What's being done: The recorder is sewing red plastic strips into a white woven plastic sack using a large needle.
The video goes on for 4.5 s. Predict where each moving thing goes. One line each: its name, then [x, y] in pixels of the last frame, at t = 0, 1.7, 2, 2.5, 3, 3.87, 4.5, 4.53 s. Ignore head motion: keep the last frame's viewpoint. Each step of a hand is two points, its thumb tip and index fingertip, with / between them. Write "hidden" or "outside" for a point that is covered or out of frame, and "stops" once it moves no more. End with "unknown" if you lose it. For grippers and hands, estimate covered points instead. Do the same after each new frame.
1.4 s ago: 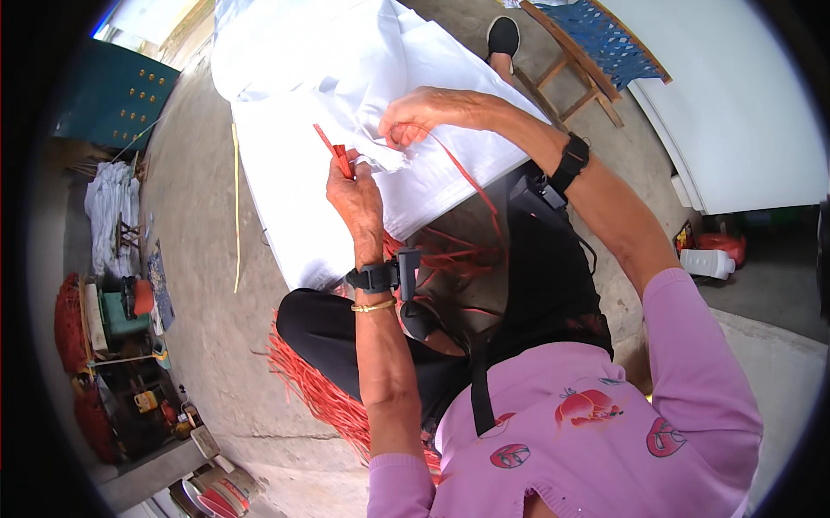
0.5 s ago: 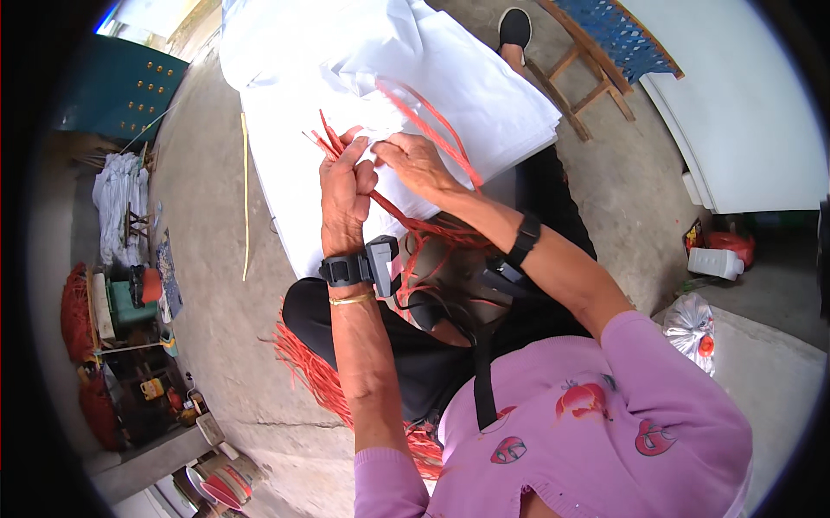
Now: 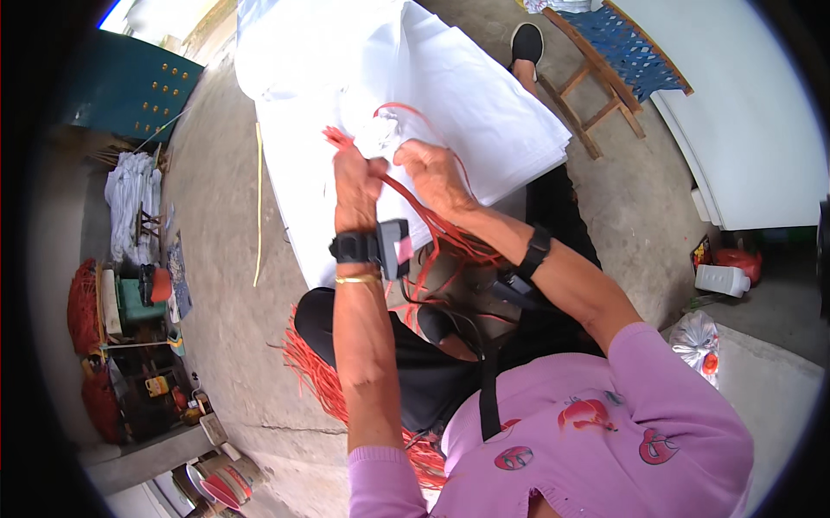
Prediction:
large metal needle: hidden hidden [514, 124] [426, 201] [511, 180] [469, 221] [472, 231] [473, 232]
small bunch of red plastic strips: [350, 150] [214, 88] [339, 166] [351, 205] [327, 229] [435, 245] stops
white woven plastic sack: [331, 58] outside outside hidden hidden hidden hidden hidden
single red plastic strip: [405, 109] outside outside hidden hidden hidden hidden hidden
single red plastic strip: hidden hidden hidden [413, 222] [476, 238] [465, 230] stops
left hand: [364, 131]/[372, 134] [211, 54]/[230, 50] [340, 133]/[366, 131] [339, 170]/[364, 161] [339, 203]/[356, 207] [468, 236]/[479, 236] stops
right hand: [405, 164]/[405, 171] [665, 248]/[664, 261] [520, 160]/[523, 173] [440, 224]/[443, 217] [505, 196]/[509, 209] [488, 218]/[488, 217] [492, 228]/[493, 227] [491, 229]/[493, 228]

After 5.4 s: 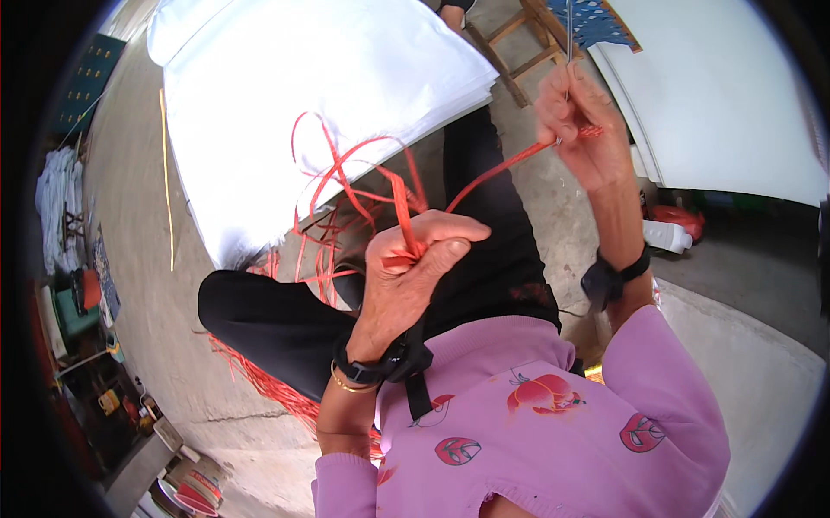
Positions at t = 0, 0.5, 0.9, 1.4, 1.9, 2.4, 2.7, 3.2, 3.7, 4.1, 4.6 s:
large metal needle: [569, 39] [445, 85] [446, 69] [401, 43] [298, 69] [335, 79] [310, 84] [333, 115] [326, 116] [281, 118] [293, 126]
small bunch of red plastic strips: [410, 242] [362, 125] [396, 96] [400, 81] [276, 100] [290, 121] [353, 111] [315, 147] [274, 186] [328, 141] [312, 180]
white woven plastic sack: [311, 97] [311, 92] [315, 77] [303, 47] [263, 51] [257, 71] [259, 76] [262, 78] [267, 94] [248, 88] [256, 93]
single red plastic strip: [499, 168] [481, 158] [487, 148] [468, 133] [434, 173] [430, 160] [417, 156] [437, 171] [421, 164] [373, 169] [403, 160]
left hand: [473, 242]/[484, 235] [395, 131]/[388, 121] [408, 105]/[400, 108] [401, 82]/[390, 71] [297, 81]/[318, 96] [309, 102]/[311, 103] [353, 102]/[339, 77] [307, 142]/[301, 124] [272, 183]/[265, 168] [313, 134]/[305, 125] [295, 176]/[279, 159]
right hand: [581, 74]/[572, 95] [471, 78]/[489, 81] [467, 71]/[479, 75] [445, 49]/[451, 47] [336, 79]/[346, 73] [367, 71]/[391, 72] [342, 71]/[357, 92] [352, 100]/[394, 92] [346, 101]/[397, 96] [300, 105]/[352, 121] [312, 113]/[364, 110]

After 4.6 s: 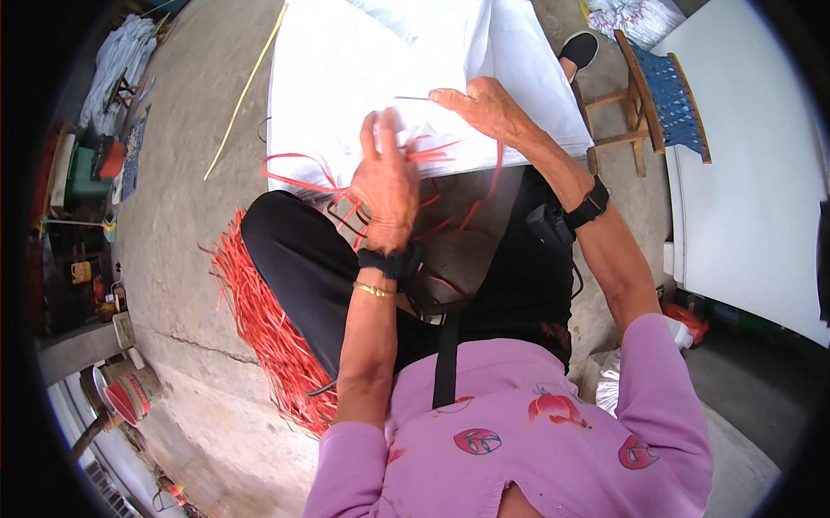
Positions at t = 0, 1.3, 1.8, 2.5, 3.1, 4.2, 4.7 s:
large metal needle: [414, 98] [376, 90] hidden hidden hidden hidden hidden
small bunch of red plastic strips: [412, 154] [395, 133] [424, 106] [381, 118] [405, 97] [396, 92] [417, 104]
white woven plastic sack: [389, 52] [376, 38] [374, 48] [385, 46] [371, 36] [382, 38] [387, 30]
single red plastic strip: [497, 175] [462, 165] [483, 158] [498, 156] [493, 142] [501, 152] [502, 141]
left hand: [397, 144]/[392, 121] [395, 128]/[388, 110] [411, 100]/[411, 91] [392, 110]/[393, 106] [425, 97]/[417, 96] [426, 91]/[422, 76] [455, 100]/[448, 100]
right hand: [437, 96]/[480, 117] [414, 82]/[447, 106] [418, 97]/[417, 91] [424, 78]/[476, 86] [409, 60]/[453, 75] [433, 77]/[457, 95] [426, 63]/[476, 72]

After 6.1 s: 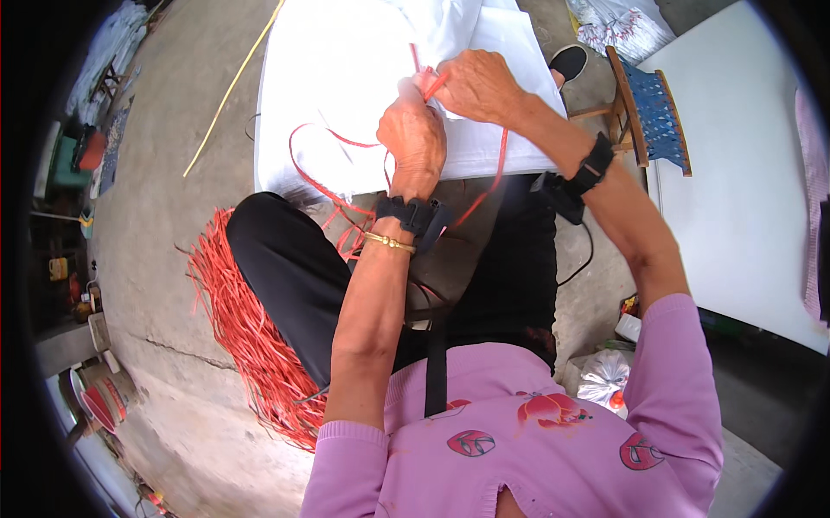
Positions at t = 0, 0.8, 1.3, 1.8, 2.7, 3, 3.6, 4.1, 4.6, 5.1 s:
large metal needle: hidden hidden hidden hidden [424, 97] [475, 147] [558, 245] [597, 303] [577, 255] [527, 161]
small bunch of red plastic strips: [429, 88] [394, 79] [383, 79] [384, 77] [386, 72] [379, 55] [402, 98] [346, 89] outside [391, 116]
white woven plastic sack: [383, 39] outside outside outside outside outside outside outside outside outside
single red plastic strip: [501, 162] [492, 151] [454, 79] [436, 95] [460, 78] [442, 55] [495, 153] [459, 196] hidden hidden
left hand: [428, 102]/[418, 91] [406, 96]/[408, 73] [409, 98]/[404, 76] [386, 95]/[392, 84] [398, 43]/[406, 53] [410, 38]/[416, 45] [416, 80]/[418, 89] [368, 74]/[377, 78] unknown
right hand: [434, 86]/[457, 87] [468, 87]/[471, 86] [443, 121]/[436, 118] [398, 78]/[400, 62] [434, 116]/[432, 119] [442, 84]/[429, 87] [521, 85]/[502, 94] [601, 315]/[593, 322] [590, 292]/[584, 297] [520, 192]/[511, 195]

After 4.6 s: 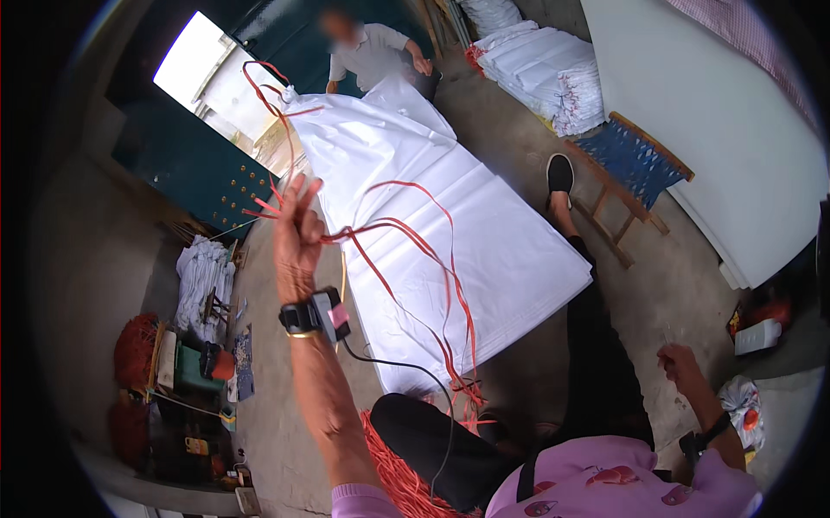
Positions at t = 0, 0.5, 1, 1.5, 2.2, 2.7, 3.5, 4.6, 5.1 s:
large metal needle: [622, 338] [527, 309] [491, 336] [549, 307] [530, 321] [513, 334] [515, 336] [570, 315] [535, 285]
small bunch of red plastic strips: [298, 223] [439, 325] [448, 355] [390, 370] [474, 357] [481, 363] [481, 364] [483, 375] [480, 311]
white woven plastic sack: [454, 265] [454, 265] [454, 265] [454, 265] [454, 265] [454, 265] [454, 265] [454, 265] [460, 286]
single red plastic strip: hidden hidden [491, 338] [521, 307] [523, 346] [509, 341] [509, 345] [542, 341] [552, 315]
left hand: [299, 191]/[311, 181] [435, 300]/[456, 298] [443, 330]/[462, 326] [382, 345]/[395, 342] [494, 338]/[502, 339] [510, 348]/[513, 348] [508, 350]/[510, 349] [510, 357]/[516, 354] [499, 313]/[491, 306]
right hand: [670, 349]/[668, 357] [532, 332]/[532, 335] [510, 349]/[503, 346] [549, 320]/[551, 326] [550, 341]/[545, 346] [532, 331]/[535, 328] [527, 336]/[546, 338] [574, 289]/[565, 301] [554, 274]/[565, 273]

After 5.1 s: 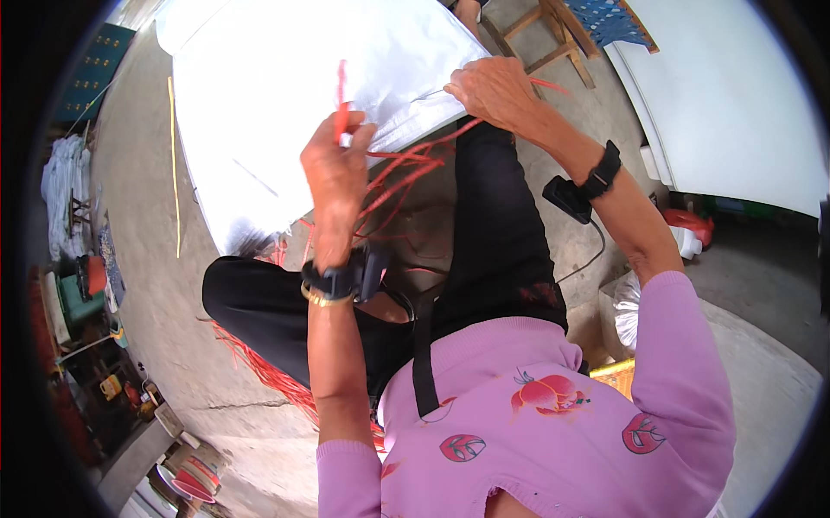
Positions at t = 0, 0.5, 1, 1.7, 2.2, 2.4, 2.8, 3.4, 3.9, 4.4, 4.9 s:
large metal needle: [428, 95] [429, 93] [432, 89] [396, 9] [315, 39] [305, 63] [353, 57] [372, 60] [301, 80] [287, 96] [301, 115]
small bunch of red plastic strips: [342, 123] [387, 97] [382, 80] [380, 68] [292, 75] [298, 101] [294, 108] [308, 127] [318, 135] [349, 114] [307, 132]
white woven plastic sack: [318, 91] [325, 72] [318, 69] [292, 41] [275, 28] [262, 34] [264, 37] [282, 45] [262, 55] [249, 65] [241, 76]
single red plastic strip: [447, 137] [465, 141] [470, 138] [437, 121] [428, 154] [428, 151] [440, 124] [397, 150] [400, 155] [403, 155] [385, 146]
left hand: [372, 127]/[360, 116] [404, 106]/[397, 101] [407, 101]/[401, 106] [374, 62]/[364, 59] [315, 52]/[333, 75] [333, 73]/[339, 95] [317, 81]/[315, 94] [309, 122]/[305, 108] [312, 132]/[292, 113] [335, 108]/[329, 96] [290, 132]/[290, 130]
right hand: [459, 84]/[474, 86] [456, 85]/[476, 87] [464, 82]/[481, 86] [450, 36]/[452, 20] [367, 66]/[365, 48] [348, 79]/[351, 63] [393, 51]/[418, 50] [407, 46]/[440, 49] [342, 66]/[373, 85] [313, 73]/[348, 101] [304, 101]/[359, 99]

